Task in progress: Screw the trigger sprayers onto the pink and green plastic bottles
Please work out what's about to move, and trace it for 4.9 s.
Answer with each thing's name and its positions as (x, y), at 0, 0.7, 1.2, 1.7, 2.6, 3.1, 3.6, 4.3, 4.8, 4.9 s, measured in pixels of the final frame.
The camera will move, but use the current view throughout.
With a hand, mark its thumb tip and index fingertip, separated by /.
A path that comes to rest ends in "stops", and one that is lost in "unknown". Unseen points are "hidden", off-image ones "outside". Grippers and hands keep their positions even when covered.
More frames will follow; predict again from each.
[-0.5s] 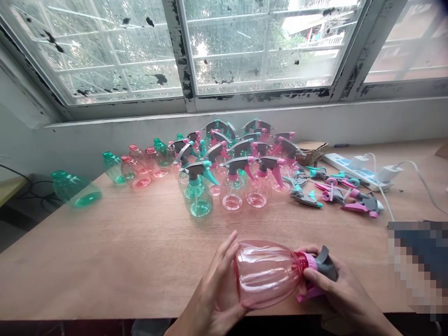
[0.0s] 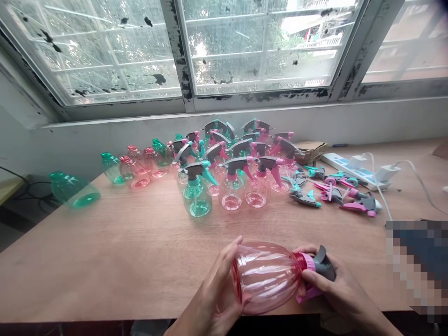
left hand: (245, 300)/(237, 247) (250, 304)/(233, 240) (248, 302)/(233, 243) (250, 305)/(231, 242) (251, 307)/(227, 241) (253, 319)/(226, 239) (252, 314)/(229, 239) (249, 304)/(229, 240) (251, 311)/(227, 239) (250, 306)/(229, 241)

